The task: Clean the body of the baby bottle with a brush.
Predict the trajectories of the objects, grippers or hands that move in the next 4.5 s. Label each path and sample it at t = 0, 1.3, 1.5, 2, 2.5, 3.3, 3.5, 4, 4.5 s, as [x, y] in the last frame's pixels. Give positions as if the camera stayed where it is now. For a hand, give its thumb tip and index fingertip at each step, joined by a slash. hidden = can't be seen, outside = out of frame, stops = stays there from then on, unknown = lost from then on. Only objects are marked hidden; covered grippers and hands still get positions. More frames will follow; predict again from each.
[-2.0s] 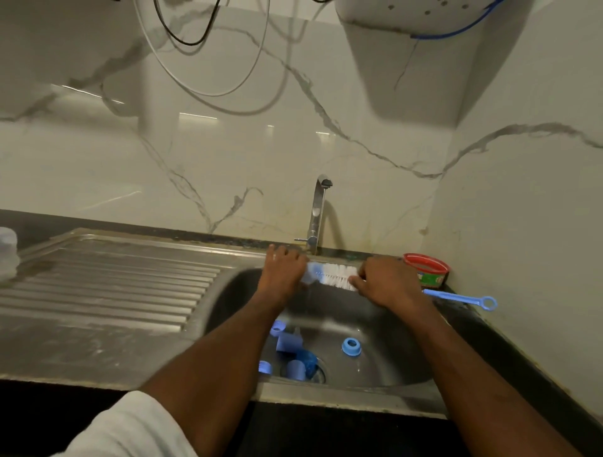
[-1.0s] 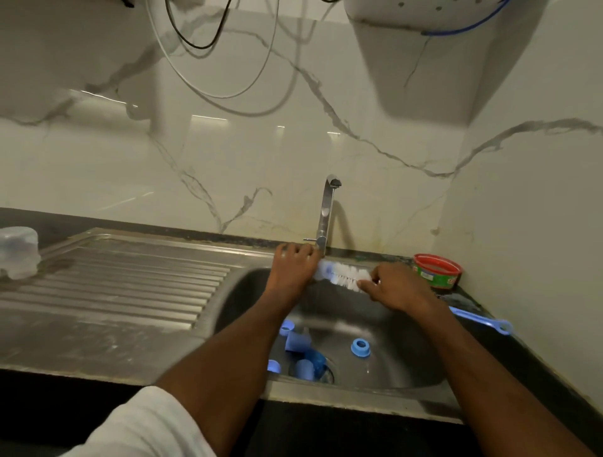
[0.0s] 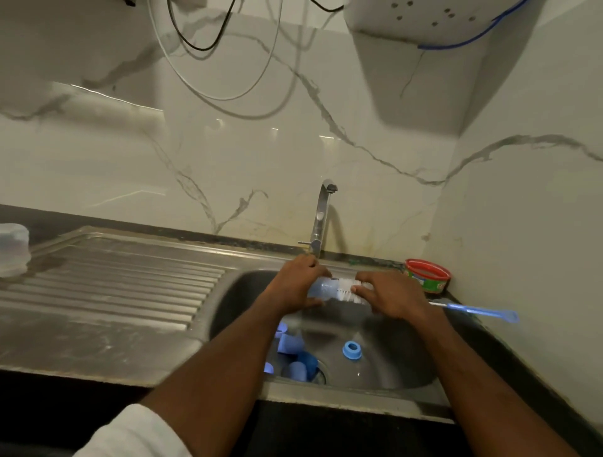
blue and white bottle brush: [350, 290] [342, 281] [347, 286] [344, 279] [340, 281] [347, 273] stops
clear baby bottle body: [320, 287] [320, 277] [325, 284] [332, 277] [327, 279] [320, 265] [332, 271] [334, 274] [322, 266]
left hand: [323, 301]/[328, 271] [318, 291]/[322, 263] [323, 302]/[324, 272] [324, 303]/[335, 261] [323, 287]/[328, 263] [321, 276]/[317, 252] [330, 284]/[330, 257] [327, 288]/[333, 264] [322, 275]/[320, 254]
right hand: [354, 285]/[354, 279] [342, 279]/[348, 277] [344, 285]/[349, 281] [347, 279]/[352, 275] [342, 281]/[344, 276] [349, 272]/[355, 270] stops

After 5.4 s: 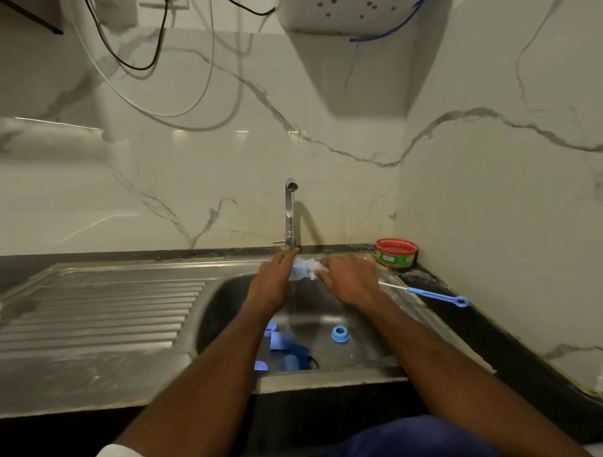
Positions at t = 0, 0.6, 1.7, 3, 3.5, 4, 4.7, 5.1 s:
blue and white bottle brush: [316, 269] [317, 269] [309, 260] [306, 282] [318, 279] [318, 272] [317, 279] [305, 295]
clear baby bottle body: [297, 270] [291, 268] [283, 261] [293, 290] [301, 284] [304, 277] [297, 280] [293, 306]
left hand: [295, 287]/[294, 247] [296, 276]/[292, 252] [263, 240]/[273, 263] [296, 301]/[298, 268] [303, 297]/[304, 268] [303, 295]/[304, 257] [299, 292]/[297, 261] [301, 327]/[294, 319]
right hand: [318, 270]/[323, 264] [319, 267]/[326, 265] [315, 270]/[318, 258] [325, 270]/[327, 253] [318, 277]/[328, 280] [323, 272]/[330, 274] [315, 277]/[322, 278] [320, 300]/[321, 297]

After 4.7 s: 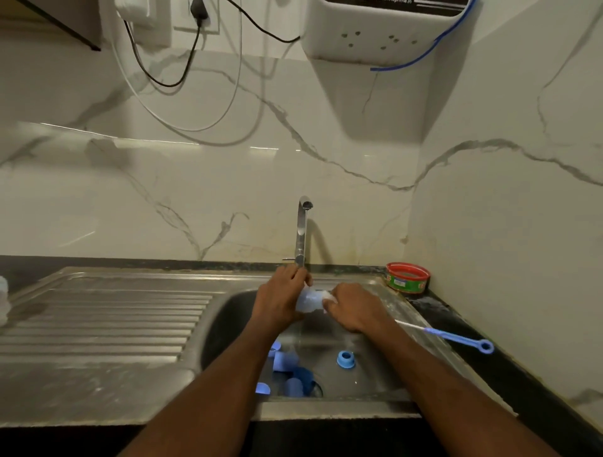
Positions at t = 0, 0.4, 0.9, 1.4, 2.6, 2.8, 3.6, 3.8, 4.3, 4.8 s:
blue and white bottle brush: [327, 300] [314, 316] [314, 313] [314, 309] [332, 314] [343, 306] [350, 322] [348, 325] [343, 333] [339, 337]
clear baby bottle body: [306, 300] [301, 327] [303, 323] [302, 319] [291, 314] [292, 318] [301, 307] [302, 277] [304, 286] [307, 285]
left hand: [308, 312]/[307, 280] [309, 349]/[302, 341] [311, 347]/[306, 335] [310, 343]/[304, 329] [295, 334]/[284, 314] [285, 338]/[277, 316] [302, 319]/[292, 293] [315, 288]/[296, 276] [315, 294]/[298, 282] [316, 291]/[300, 280]
right hand: [325, 298]/[332, 299] [329, 323]/[331, 319] [326, 313]/[331, 307] [327, 309]/[330, 304] [330, 313]/[343, 324] [348, 307]/[361, 311] [355, 321]/[361, 313] [352, 325]/[360, 325] [348, 331]/[354, 330] [344, 336]/[350, 331]

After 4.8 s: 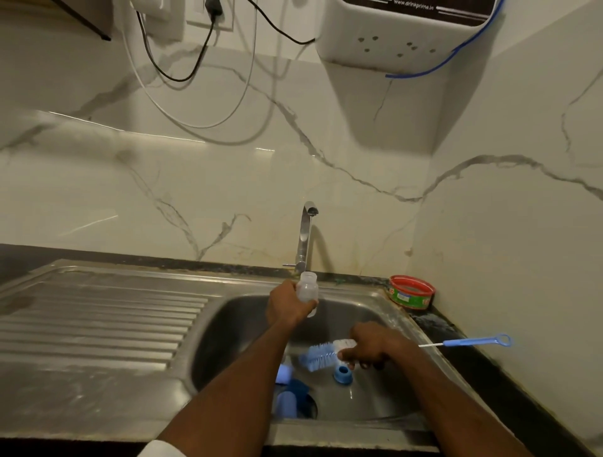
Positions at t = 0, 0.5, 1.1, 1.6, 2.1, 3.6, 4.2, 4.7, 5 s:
clear baby bottle body: [307, 294] [312, 293] [304, 292] [303, 276] [302, 298] [309, 302] [304, 290] [302, 295] [301, 309]
left hand: [316, 301]/[300, 288] [320, 302]/[306, 287] [313, 302]/[301, 290] [311, 289]/[296, 279] [310, 302]/[294, 292] [313, 312]/[300, 294] [312, 301]/[297, 290] [308, 306]/[294, 294] [309, 310]/[293, 299]

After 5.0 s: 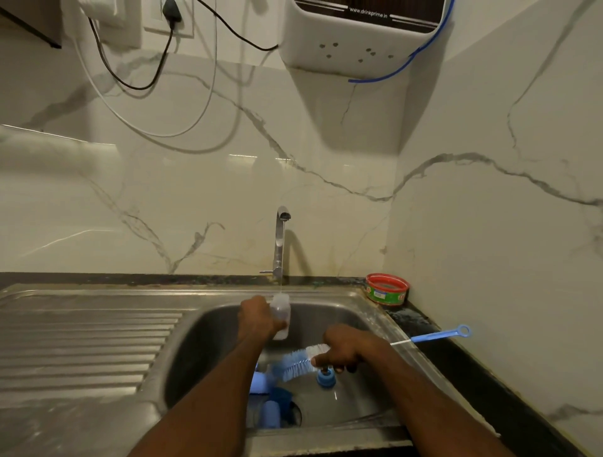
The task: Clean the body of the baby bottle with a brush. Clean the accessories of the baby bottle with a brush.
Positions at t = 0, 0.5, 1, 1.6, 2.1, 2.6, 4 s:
blue and white bottle brush: [312, 358] [312, 358] [312, 356] [325, 331] [310, 317] [246, 287] [66, 290]
clear baby bottle body: [280, 316] [283, 297] [284, 312] [278, 321] [259, 331] [154, 303] outside
left hand: [287, 315]/[272, 305] [288, 308]/[272, 302] [287, 314]/[273, 304] [286, 318]/[267, 299] [264, 335]/[251, 309] [174, 302]/[158, 272] outside
right hand: [314, 357]/[322, 354] [315, 357]/[321, 351] [316, 357]/[323, 352] [324, 334]/[334, 330] [314, 320]/[321, 315] [253, 289]/[260, 290] [65, 288]/[69, 294]

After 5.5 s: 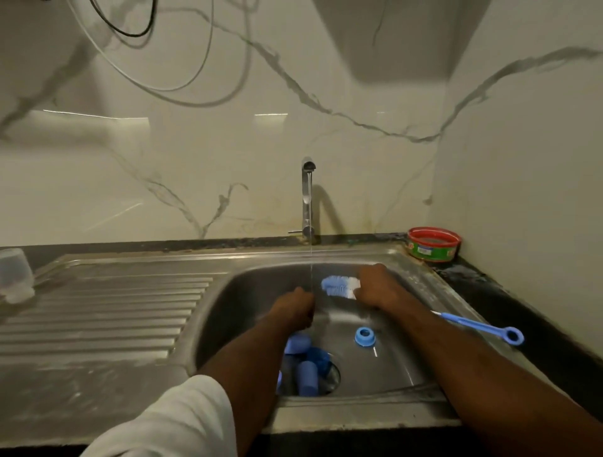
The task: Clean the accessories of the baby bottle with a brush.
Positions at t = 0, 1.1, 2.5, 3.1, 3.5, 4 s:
blue and white bottle brush: [350, 287] [356, 277] [360, 276] [345, 277] [328, 266] [309, 257]
small clear bottle nipple: hidden [308, 275] [307, 286] [294, 276] [285, 268] [277, 273]
left hand: [308, 319]/[309, 311] [311, 280]/[311, 261] [307, 290]/[303, 277] unknown
right hand: [354, 287]/[361, 283] [361, 282]/[368, 278] [363, 280]/[372, 276] [348, 277]/[356, 273] [335, 271]/[337, 266] [318, 263]/[320, 266]

